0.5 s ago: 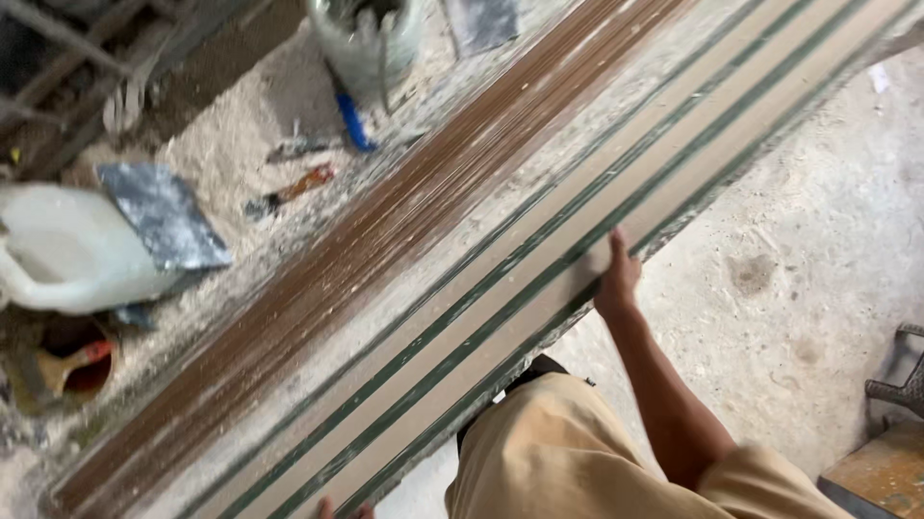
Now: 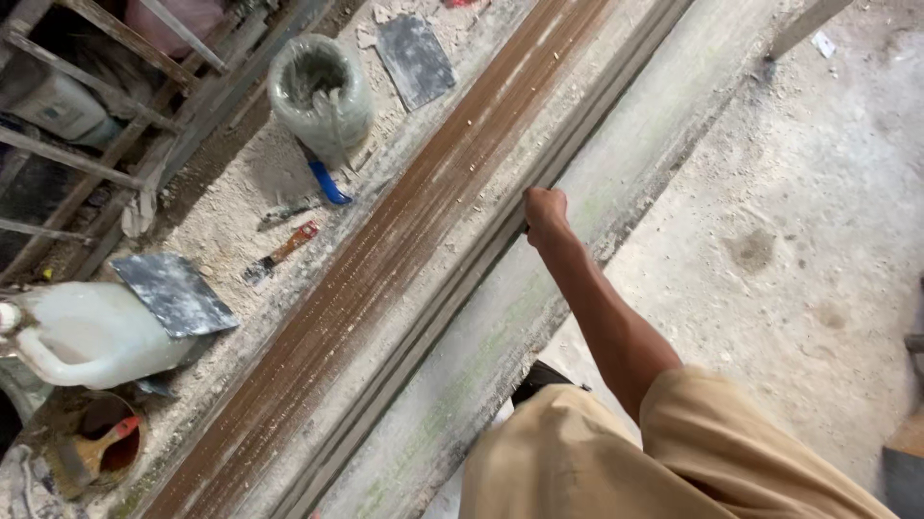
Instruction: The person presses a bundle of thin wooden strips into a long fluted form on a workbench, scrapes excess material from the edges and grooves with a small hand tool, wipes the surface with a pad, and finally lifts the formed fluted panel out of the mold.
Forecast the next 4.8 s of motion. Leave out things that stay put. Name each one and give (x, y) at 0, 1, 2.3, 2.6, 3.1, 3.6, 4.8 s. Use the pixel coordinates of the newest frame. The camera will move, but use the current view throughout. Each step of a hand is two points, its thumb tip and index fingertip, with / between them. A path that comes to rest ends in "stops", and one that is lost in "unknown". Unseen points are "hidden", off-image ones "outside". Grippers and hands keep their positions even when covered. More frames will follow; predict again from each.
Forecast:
long green fluted mold: (484, 262) (508, 300) (531, 383) (498, 386) (462, 328) (439, 341) (479, 347)
bundle of thin cream strips: (487, 265) (512, 299) (536, 378) hidden hidden hidden hidden
left hand: (249, 473)/(266, 462) (326, 498)/(331, 489) outside (436, 494)/(420, 474) (384, 408)/(356, 379) (373, 375)/(348, 366) outside
right hand: (521, 184)/(521, 192) (581, 206)/(575, 214) (611, 257)/(620, 259) (548, 248)/(577, 236) (481, 274)/(464, 234) (476, 248)/(466, 215) (563, 222)/(599, 233)

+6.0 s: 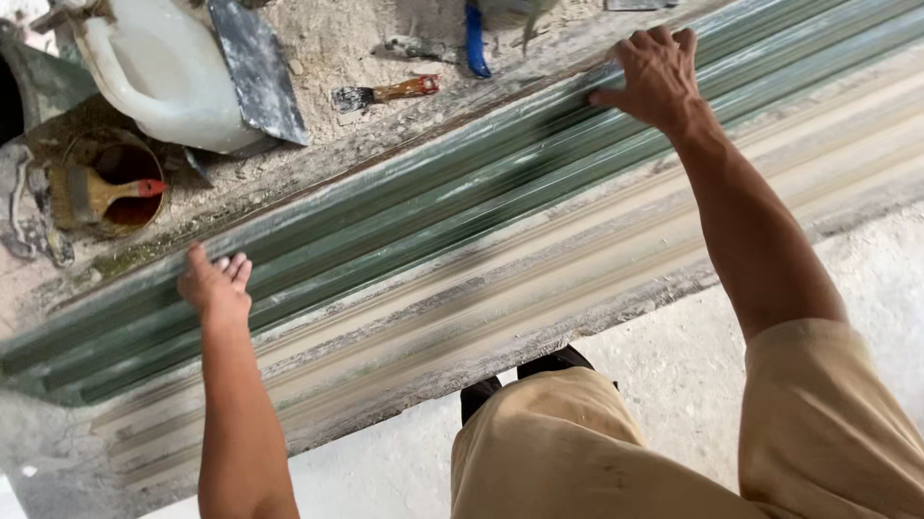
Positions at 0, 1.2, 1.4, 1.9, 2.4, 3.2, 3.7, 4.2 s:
long green fluted mold: (455, 195) (476, 228) stops
bundle of thin cream strips: (498, 281) (527, 301) (521, 301) (522, 299) (534, 300) (546, 305) (557, 300) (546, 303)
left hand: (189, 236)/(197, 254) (325, 360)/(310, 335) (317, 357)/(308, 337) (313, 365)/(300, 339) (310, 379)/(298, 367) (319, 408)/(311, 396) (334, 407)/(326, 386) (341, 419)/(329, 392)
right hand: (582, 102)/(610, 50) (673, 184)/(700, 168) (667, 181)/(688, 163) (681, 183)/(723, 175) (726, 187)/(747, 181) (730, 223)/(758, 214) (756, 207)/(775, 210) (759, 217)/(756, 226)

